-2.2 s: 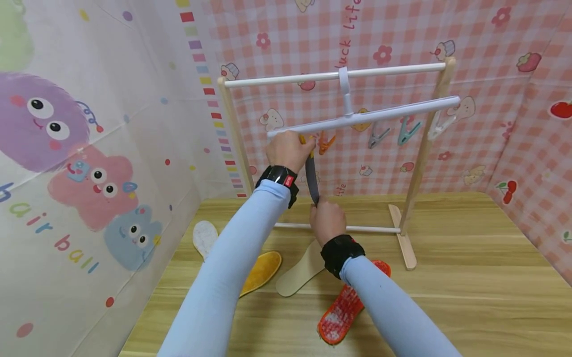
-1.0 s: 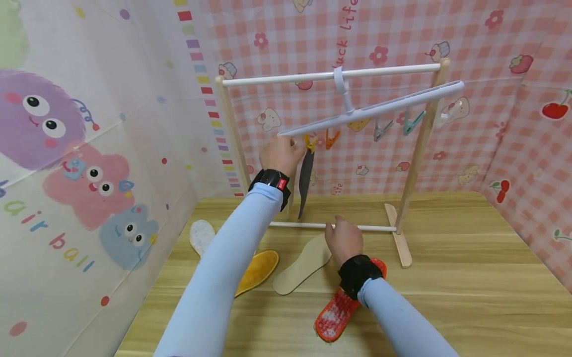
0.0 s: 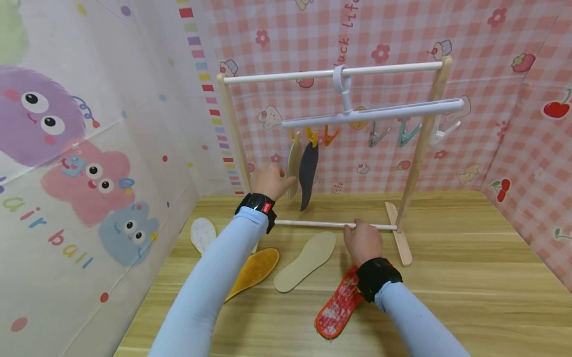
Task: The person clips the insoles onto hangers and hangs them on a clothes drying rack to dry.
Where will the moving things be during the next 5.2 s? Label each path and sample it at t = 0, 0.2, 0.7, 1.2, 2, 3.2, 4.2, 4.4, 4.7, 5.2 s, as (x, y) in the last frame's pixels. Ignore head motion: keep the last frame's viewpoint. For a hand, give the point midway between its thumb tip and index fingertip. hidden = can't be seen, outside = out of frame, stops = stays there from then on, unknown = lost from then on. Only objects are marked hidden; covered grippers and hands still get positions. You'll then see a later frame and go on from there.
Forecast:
red patterned insole: (345, 298) (345, 298) (345, 298) (345, 298) (345, 298) (351, 297) (362, 299) (362, 294) (363, 292) (362, 287)
left hand: (286, 181) (286, 187) (288, 204) (291, 225) (295, 237) (299, 240) stops
right hand: (346, 221) (349, 222) (349, 233) (361, 242) (370, 263) (362, 267) (362, 259) (362, 253) (361, 251) (362, 247)

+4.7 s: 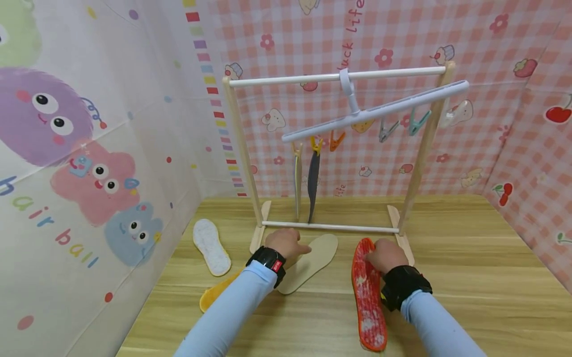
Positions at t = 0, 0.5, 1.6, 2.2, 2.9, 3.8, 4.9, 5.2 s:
red patterned insole: (368, 294) (367, 288) (364, 272) (363, 264) (361, 248) (357, 225) (355, 211) (354, 210)
left hand: (303, 242) (304, 240) (306, 236) (308, 230) (310, 211) (320, 173) (334, 144) (336, 146)
right hand: (364, 254) (365, 249) (363, 232) (362, 225) (361, 215) (360, 199) (357, 188) (357, 186)

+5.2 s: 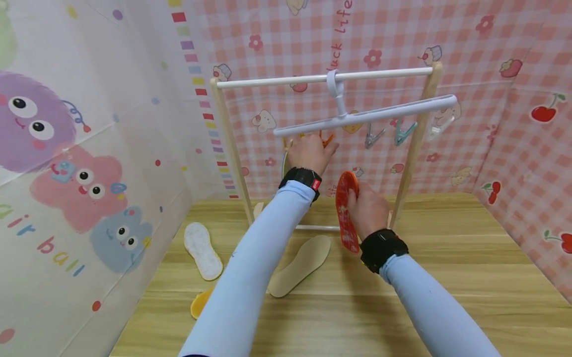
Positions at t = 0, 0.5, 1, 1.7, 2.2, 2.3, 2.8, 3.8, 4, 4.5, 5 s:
red patterned insole: (345, 211) (346, 208) (340, 203) (334, 180) (332, 176) (332, 176) (332, 172) (328, 200) (328, 199) (325, 190) (324, 178)
left hand: (327, 148) (330, 144) (325, 144) (326, 146) (325, 145) (325, 146) (324, 146) (325, 147) (327, 148) (326, 147) (317, 160)
right hand: (348, 187) (348, 185) (342, 181) (336, 177) (337, 178) (336, 178) (335, 176) (327, 174) (327, 176) (325, 185) (330, 204)

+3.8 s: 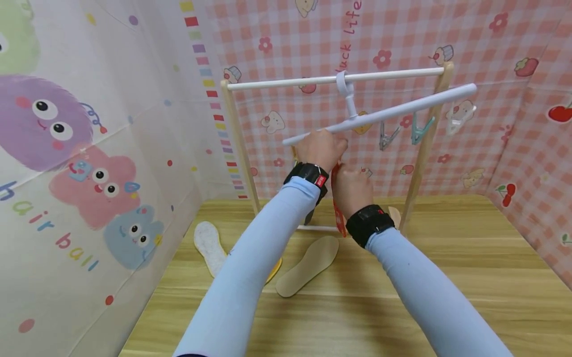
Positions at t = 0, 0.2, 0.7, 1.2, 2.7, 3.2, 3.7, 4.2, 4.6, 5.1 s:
red patterned insole: (336, 200) (336, 200) (333, 190) (331, 178) stops
beige insole: (307, 266) (307, 266) (307, 266) (307, 266) (307, 266) (307, 266) (307, 266) (307, 266) (321, 249) (322, 249)
left hand: (334, 148) (335, 149) (334, 148) (325, 161) (309, 229) (308, 252) (312, 253) stops
right hand: (335, 175) (335, 177) (334, 186) (338, 205) (359, 258) (361, 270) stops

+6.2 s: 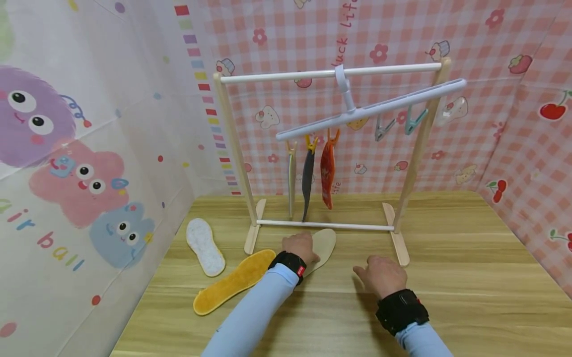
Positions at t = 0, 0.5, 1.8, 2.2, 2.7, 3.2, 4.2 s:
beige insole: (320, 248) (322, 252) (330, 226) (330, 219) (330, 213) (336, 206) (337, 202)
left hand: (312, 250) (311, 245) (322, 217) (322, 214) (322, 209) (325, 205) (329, 202)
right hand: (357, 265) (357, 267) (362, 260) (365, 248) (368, 217) (375, 181) (367, 142)

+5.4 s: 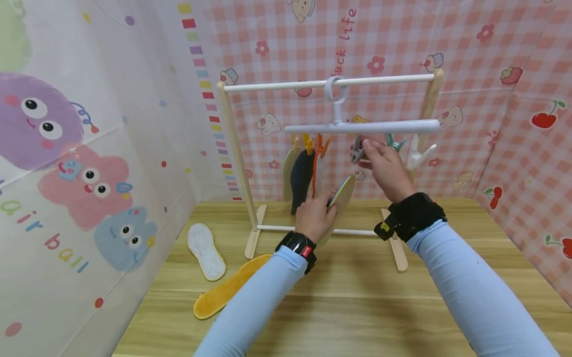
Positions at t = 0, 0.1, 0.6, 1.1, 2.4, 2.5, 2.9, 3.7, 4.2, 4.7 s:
beige insole: (339, 203) (339, 202) (343, 200) (350, 194) (353, 191) stops
left hand: (331, 202) (332, 201) (335, 199) (339, 196) (340, 196) (339, 196) (336, 201) (328, 217) (324, 229) (309, 240)
right hand: (356, 141) (355, 141) (356, 140) (357, 141) (356, 152) (357, 154) (365, 167) (369, 199) (363, 220) (357, 229)

